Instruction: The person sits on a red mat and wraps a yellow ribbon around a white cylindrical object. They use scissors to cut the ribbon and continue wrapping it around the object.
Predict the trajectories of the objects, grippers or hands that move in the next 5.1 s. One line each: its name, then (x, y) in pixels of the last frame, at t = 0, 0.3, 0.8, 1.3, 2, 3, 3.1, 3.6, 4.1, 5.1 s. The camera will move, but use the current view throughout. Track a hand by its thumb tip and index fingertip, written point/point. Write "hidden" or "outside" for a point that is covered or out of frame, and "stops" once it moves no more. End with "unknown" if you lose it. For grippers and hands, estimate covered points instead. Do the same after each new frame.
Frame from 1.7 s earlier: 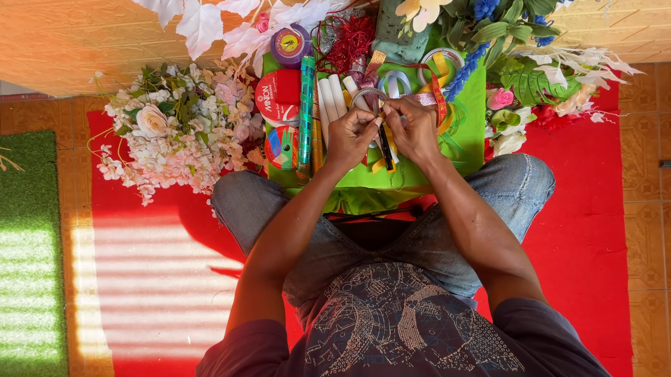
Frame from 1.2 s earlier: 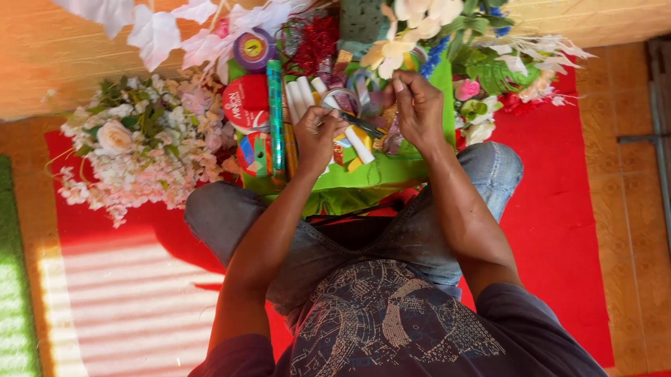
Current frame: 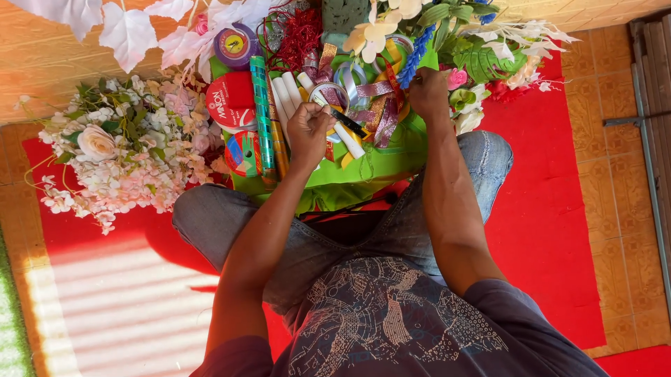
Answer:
roll of tape: (328, 99) (329, 99) (327, 99) (322, 105) (325, 106) (300, 51) stops
black scissors: (349, 124) (349, 124) (349, 124) (312, 140) (344, 111) (352, 105) (353, 105) (351, 104) (348, 104) (362, 110)
left hand: (328, 110)/(325, 112) (328, 110)/(326, 111) (326, 110)/(324, 112) (305, 102)/(305, 104) (328, 130)/(330, 125) (299, 72)/(304, 53) (295, 80)/(300, 65) (269, 93)/(274, 81) (268, 90)/(272, 81) (274, 90)/(277, 83)
right hand: (420, 84)/(419, 89) (418, 87)/(421, 90) (421, 86)/(424, 89) (350, 121)/(350, 108) (362, 110)/(360, 105) (366, 114)/(370, 112) (367, 114)/(371, 113) (366, 112)/(364, 110) (344, 125)/(338, 125) (318, 158)/(315, 149)

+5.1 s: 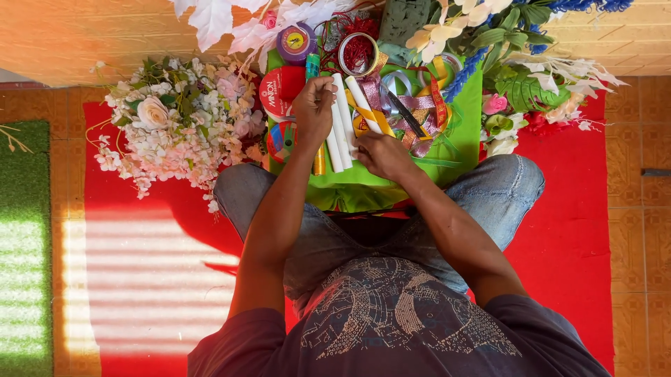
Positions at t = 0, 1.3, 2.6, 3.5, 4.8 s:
yellow ribbon: (374, 118) (379, 112) (337, 110) (350, 100) (371, 110)
left hand: (328, 86)/(332, 80) (360, 110)/(334, 89) (368, 102)/(366, 105) (375, 114)/(358, 119) (367, 102)/(367, 108)
right hand: (357, 156)/(356, 147) (358, 141)/(349, 129) (374, 105)/(371, 101) (392, 97)/(392, 64) (395, 105)/(395, 109)

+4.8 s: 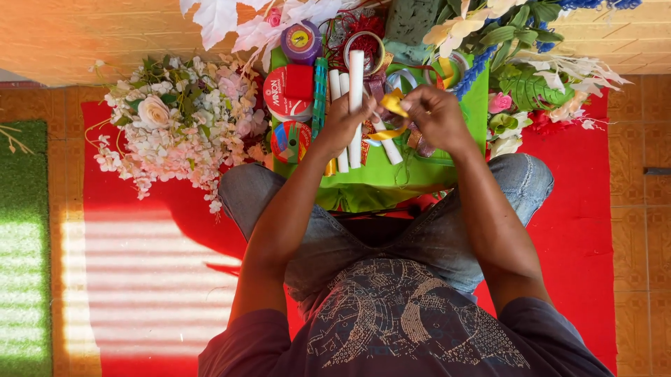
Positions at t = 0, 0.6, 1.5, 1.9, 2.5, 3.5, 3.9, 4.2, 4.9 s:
white cylindrical tube: (355, 108) (369, 112) (369, 132) (366, 133) (301, 98) (374, 118) (377, 117) (368, 111) (371, 111)
yellow ribbon: (393, 107) (401, 97) (392, 101) (388, 104) (353, 73) (389, 104) (391, 106) (422, 124) (418, 121)
left hand: (374, 100)/(373, 106) (371, 98)/(383, 103) (380, 106)/(389, 125) (378, 102)/(383, 131) (268, 57)/(302, 77) (382, 105)/(368, 133) (383, 108)/(376, 134) (373, 100)/(371, 125) (376, 100)/(372, 127)
right hand: (403, 103)/(402, 107) (413, 98)/(412, 95) (399, 100)/(399, 98) (393, 102)/(392, 99) (429, 87)/(428, 83) (387, 107)/(392, 99) (389, 111)/(394, 100) (476, 95)/(473, 96) (463, 98)/(459, 96)

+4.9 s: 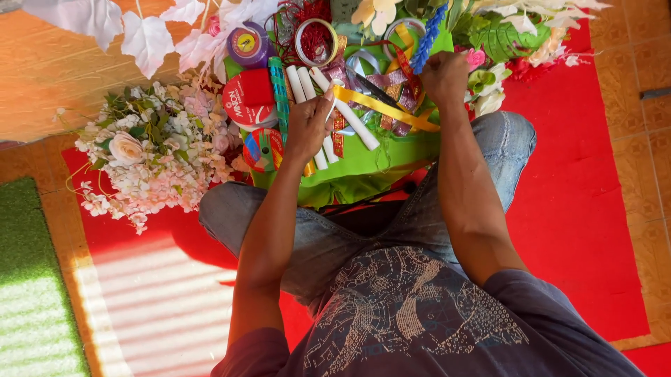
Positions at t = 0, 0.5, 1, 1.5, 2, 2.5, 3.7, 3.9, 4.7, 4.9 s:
white cylindrical tube: (329, 107) (333, 107) (333, 105) (336, 104) (335, 104) (328, 106) (319, 121) stops
yellow ribbon: (380, 107) (382, 108) (381, 107) (381, 107) (382, 108) (364, 104) (355, 105) stops
left hand: (331, 95)/(335, 123) (335, 95)/(341, 122) (335, 96)/(336, 126) (339, 99)/(351, 113) (339, 98)/(346, 120) (335, 96)/(335, 118) (341, 107)/(336, 123) (344, 108)/(337, 122) (344, 107)/(332, 99) (345, 107)/(338, 109)
right hand: (430, 67)/(426, 65) (432, 70)/(429, 77) (433, 69)/(432, 71) (433, 79)/(429, 66) (433, 61)/(430, 61) (385, 114)/(381, 116) (355, 96)/(353, 98) stops

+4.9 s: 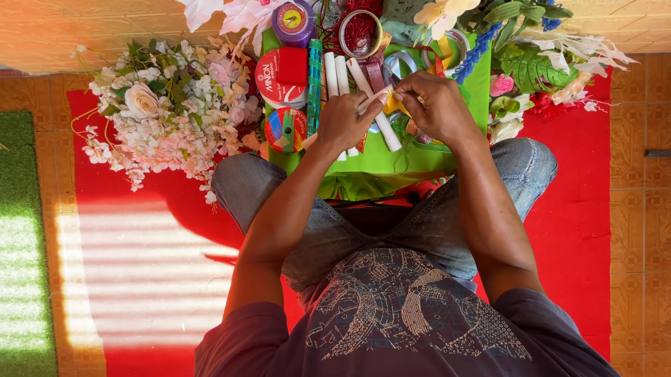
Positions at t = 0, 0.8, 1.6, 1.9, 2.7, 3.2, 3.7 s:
white cylindrical tube: (355, 111) (354, 112) (354, 114) (353, 114) (356, 111) (373, 107) (373, 102)
left hand: (384, 101)/(372, 103) (383, 102)/(370, 106) (383, 103)/(368, 112) (384, 102)/(365, 112) (381, 92)/(361, 119) (380, 88)/(375, 121) (381, 90)/(379, 121)

